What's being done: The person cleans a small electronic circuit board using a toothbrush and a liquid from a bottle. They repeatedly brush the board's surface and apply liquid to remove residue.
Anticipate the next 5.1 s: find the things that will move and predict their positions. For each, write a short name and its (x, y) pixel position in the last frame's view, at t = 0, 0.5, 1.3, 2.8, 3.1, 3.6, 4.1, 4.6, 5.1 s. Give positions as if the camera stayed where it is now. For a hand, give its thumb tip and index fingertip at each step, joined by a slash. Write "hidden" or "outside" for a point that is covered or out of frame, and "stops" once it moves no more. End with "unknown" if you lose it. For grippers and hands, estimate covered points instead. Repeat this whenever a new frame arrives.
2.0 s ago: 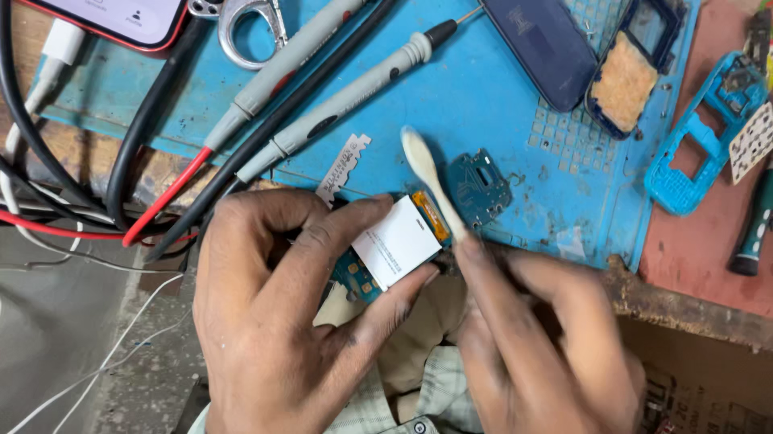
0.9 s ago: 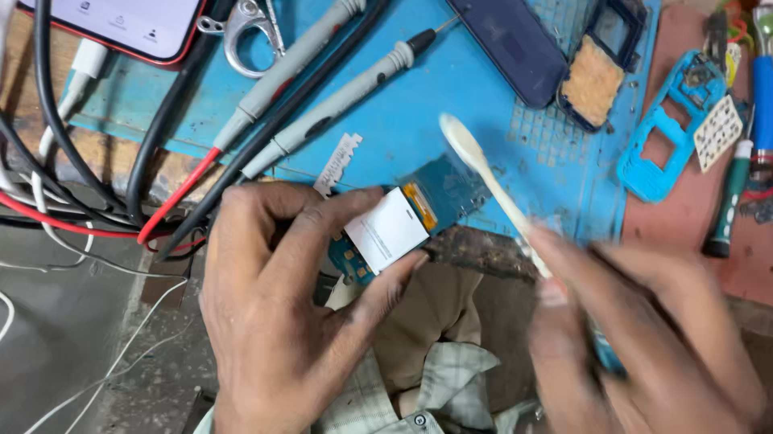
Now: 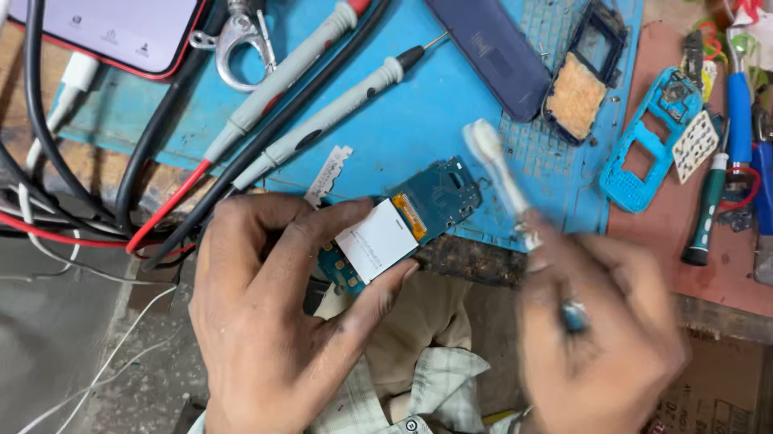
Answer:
white and teal toothbrush: (529, 235) (493, 286) (483, 313) (530, 267) (479, 286) (519, 276) (526, 307) (516, 314) (540, 294)
right hand: (547, 315)/(554, 272) (515, 311)/(518, 262) (512, 335)/(521, 297) (529, 283)/(536, 246) (518, 295)/(524, 251) (531, 274)/(540, 240) (539, 319)/(546, 293) (534, 315)/(546, 291) (544, 298)/(557, 261)

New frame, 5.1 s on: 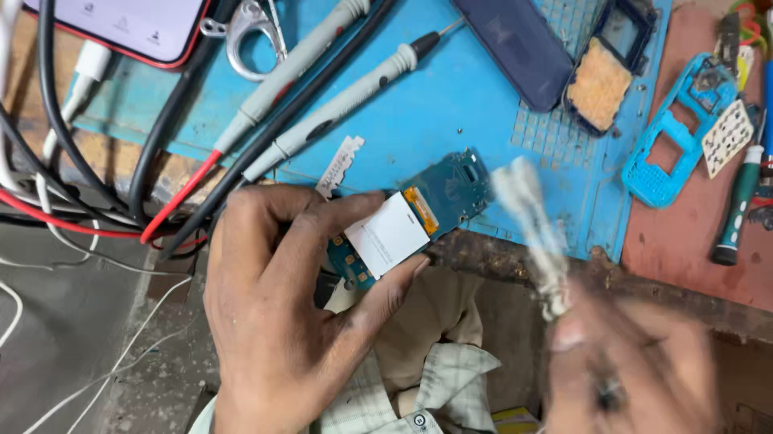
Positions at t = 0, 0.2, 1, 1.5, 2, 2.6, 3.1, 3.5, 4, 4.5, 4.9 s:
teal phone circuit board with screen: (411, 219) (408, 220) (443, 317) (479, 337) (480, 344) (463, 386) (446, 388) (444, 384) (445, 383) (441, 371) (421, 378)
white and teal toothbrush: (553, 289) (601, 238) (575, 211) stops
left hand: (411, 273)/(366, 199) (409, 269)/(365, 200) (428, 369)/(389, 283) (416, 404)/(380, 289) (393, 377)/(373, 304) (432, 409)/(427, 344) (417, 413)/(404, 359) (408, 399)/(398, 367) (405, 396)/(395, 369) (389, 393)/(386, 356) (392, 368)/(402, 294)
right hand: (557, 293)/(571, 256) (586, 269)/(601, 234) (515, 355)/(618, 249) (521, 377)/(579, 286) (506, 377)/(573, 300) (482, 396)/(503, 325) (465, 414)/(473, 359) (462, 402)/(474, 356) (456, 398)/(473, 357) (471, 385)/(489, 344) (489, 368)/(492, 334)

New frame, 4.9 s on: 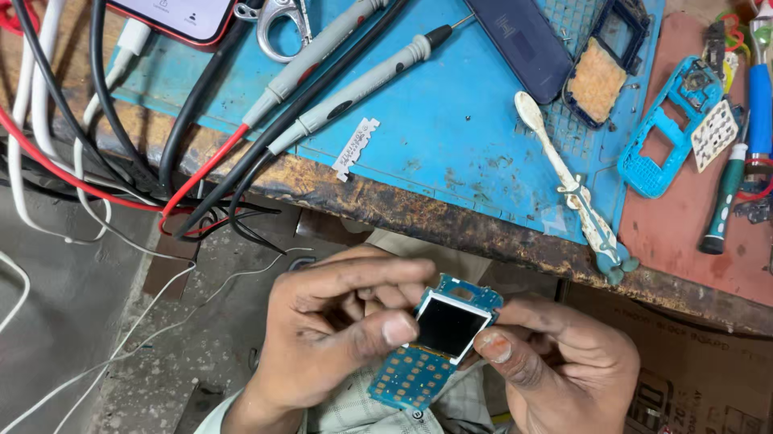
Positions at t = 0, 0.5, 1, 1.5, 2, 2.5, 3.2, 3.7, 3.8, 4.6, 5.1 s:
teal phone circuit board with screen: (435, 345) (404, 351) (406, 349) (431, 349) (438, 239) (440, 190) (438, 196) (445, 189) (449, 183) (443, 190) (444, 195)
white and teal toothbrush: (571, 189) (571, 189) (571, 189) (571, 189) (571, 189) (517, 270) (601, 240) (622, 203) stops
left hand: (412, 326)/(422, 263) (393, 314)/(355, 288) (395, 297)/(363, 278) (418, 411)/(402, 279) (441, 278)/(386, 202) (456, 229)/(389, 170) (456, 232)/(386, 174) (461, 222)/(400, 164) (459, 216)/(400, 155) (456, 220)/(397, 164) (456, 226)/(399, 164)
right hand: (496, 341)/(498, 313) (429, 390)/(438, 322) (433, 386)/(445, 334) (476, 343)/(460, 316) (595, 273)/(638, 254) (546, 294)/(574, 258) (572, 261)/(604, 226) (640, 266)/(663, 258) (711, 214)/(754, 197) outside outside

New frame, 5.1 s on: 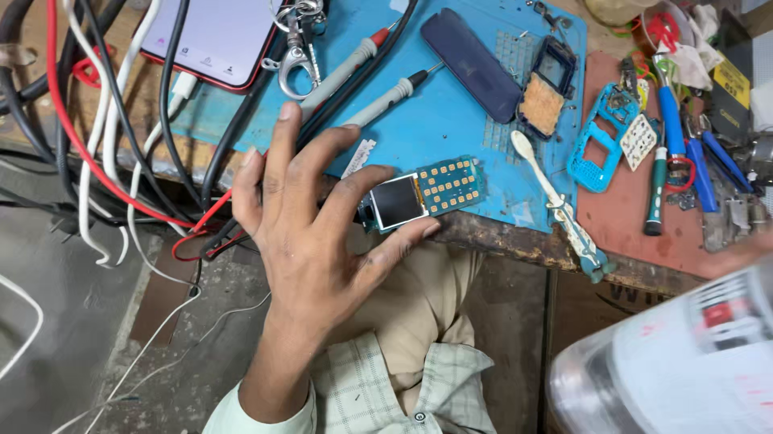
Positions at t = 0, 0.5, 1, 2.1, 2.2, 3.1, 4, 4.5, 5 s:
teal phone circuit board with screen: (422, 195) (420, 222) (416, 234) (418, 193) (417, 191) (414, 203) stops
white and teal toothbrush: (559, 205) (559, 205) (559, 205) (559, 205) (559, 204) (500, 268) (502, 222) (466, 225) (465, 234)
clear spray bottle with white nozzle: (682, 356) (462, 325) (549, 333) hidden hidden hidden hidden hidden hidden
left hand: (433, 219)/(385, 175) (424, 255)/(382, 202) (423, 270)/(379, 215) (433, 219)/(382, 174) (434, 221)/(382, 175) (433, 225)/(382, 192) (429, 224)/(379, 189) stops
right hand: (651, 191)/(707, 134) (463, 284)/(496, 231) (566, 291)/(636, 244) (591, 172)/(610, 146) (565, 218)/(583, 183) (486, 275)/(505, 246) (490, 236)/(506, 206) (460, 223)/(475, 188) (468, 251)/(479, 218)

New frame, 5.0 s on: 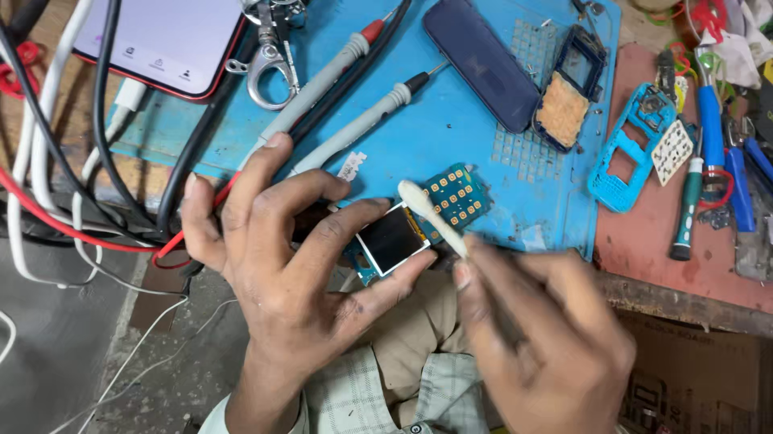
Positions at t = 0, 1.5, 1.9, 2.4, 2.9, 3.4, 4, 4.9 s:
teal phone circuit board with screen: (414, 225) (415, 231) (416, 228) (416, 255) (313, 337) (295, 343) (395, 285) (395, 247)
white and teal toothbrush: (471, 259) (471, 259) (518, 291) (607, 245) (577, 235) stops
half razor blade: (350, 169) (350, 169) (350, 169) (350, 169) (350, 169) (371, 191) hidden hidden
left hand: (431, 250)/(376, 211) (431, 251)/(378, 208) (429, 255)/(374, 215) (426, 289)/(375, 231) (347, 379)/(238, 317) (324, 379)/(222, 327) (412, 322)/(345, 274) (420, 274)/(351, 241)
right hand: (474, 281)/(489, 246) (468, 266)/(488, 229) (502, 306)/(525, 276) (597, 269)/(631, 256) (365, 259)/(385, 201) (389, 179)/(400, 172) (725, 271)/(675, 264) (468, 224)/(484, 208)

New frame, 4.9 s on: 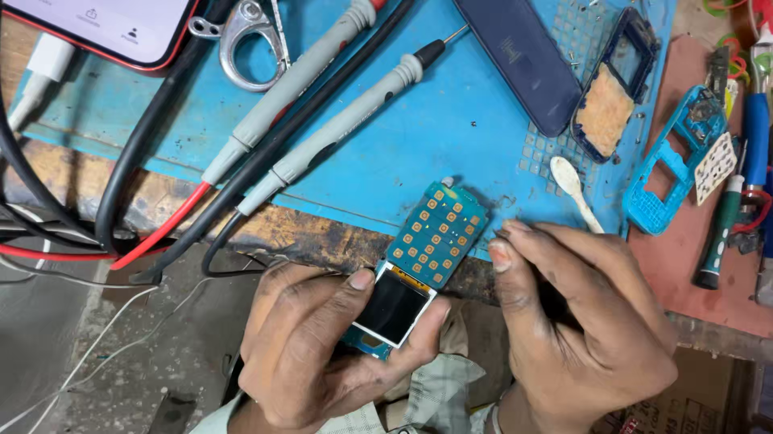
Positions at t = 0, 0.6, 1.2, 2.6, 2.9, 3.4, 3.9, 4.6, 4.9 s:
right hand: (505, 242)/(531, 228) (497, 245)/(522, 236) (489, 248)/(512, 235) (467, 259)/(495, 241) (494, 261)/(522, 243) (491, 244)/(515, 237) (489, 248)/(514, 234) (477, 256)/(502, 241) (481, 258)/(510, 243)

